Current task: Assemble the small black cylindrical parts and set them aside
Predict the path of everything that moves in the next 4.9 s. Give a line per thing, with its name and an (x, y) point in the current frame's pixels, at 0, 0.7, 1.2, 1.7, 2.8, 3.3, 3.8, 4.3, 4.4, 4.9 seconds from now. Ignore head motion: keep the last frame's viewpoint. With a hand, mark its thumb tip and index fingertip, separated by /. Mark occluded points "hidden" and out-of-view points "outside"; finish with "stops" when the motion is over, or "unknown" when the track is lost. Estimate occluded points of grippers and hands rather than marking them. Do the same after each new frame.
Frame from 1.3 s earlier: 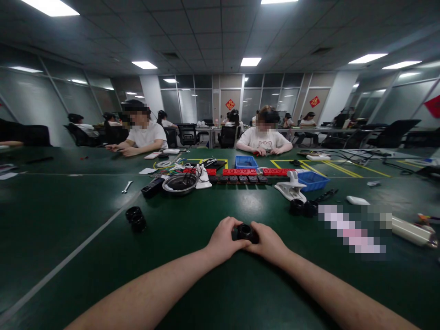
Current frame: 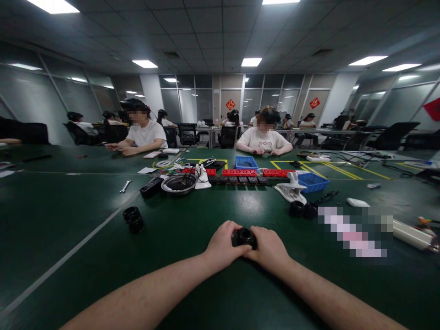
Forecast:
left hand: (247, 248)/(243, 233) (248, 252)/(245, 234) (247, 249)/(243, 234) (248, 249)/(248, 229) (250, 250)/(249, 230) (250, 252)/(245, 235) (250, 251)/(246, 233) (252, 255)/(248, 235) (252, 257)/(245, 236) (250, 252)/(245, 234)
right hand: (242, 250)/(250, 241) (249, 255)/(246, 242) (242, 253)/(247, 239) (250, 252)/(244, 241) (250, 252)/(243, 241) (245, 255)/(250, 243) (245, 259)/(240, 235) (251, 256)/(248, 244) (249, 258)/(251, 244) (243, 256)/(249, 241)

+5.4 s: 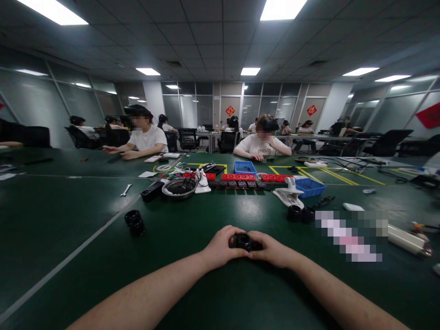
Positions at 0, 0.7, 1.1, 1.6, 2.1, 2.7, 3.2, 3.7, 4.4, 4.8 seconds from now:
right hand: (248, 256)/(243, 246) (239, 256)/(246, 242) (248, 255)/(242, 243) (239, 256)/(247, 244) (250, 258)/(242, 244) (240, 256)/(248, 243) (252, 258)/(244, 247) (243, 255)/(250, 247) (248, 256)/(242, 244) (244, 259)/(249, 246)

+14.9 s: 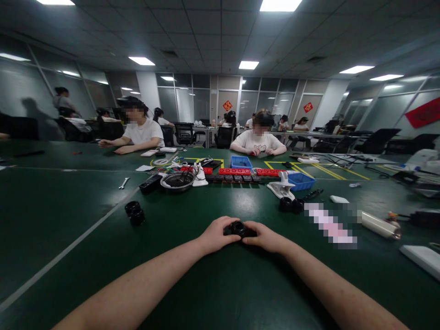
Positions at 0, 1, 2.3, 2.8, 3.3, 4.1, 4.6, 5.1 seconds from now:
left hand: (240, 238)/(243, 222) (241, 239)/(242, 225) (241, 239)/(242, 222) (242, 240)/(236, 228) (243, 243)/(246, 227) (243, 239)/(236, 228) (242, 241)/(241, 225) (242, 240)/(237, 226)

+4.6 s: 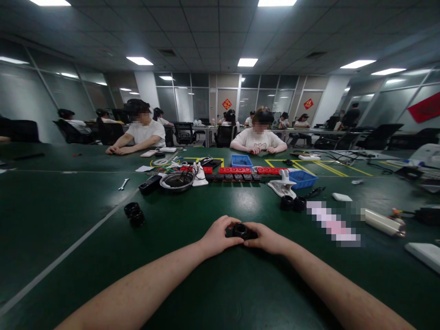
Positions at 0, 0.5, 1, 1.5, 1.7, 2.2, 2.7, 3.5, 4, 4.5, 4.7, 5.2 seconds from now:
right hand: (245, 245)/(236, 232) (237, 242)/(244, 234) (246, 244)/(237, 233) (240, 245)/(244, 235) (237, 241)/(244, 232) (246, 244)/(241, 235) (238, 243)/(245, 234) (244, 245)/(244, 236) (239, 249)/(239, 227) (247, 244)/(237, 231) (246, 243)/(242, 234) (240, 246)/(240, 222)

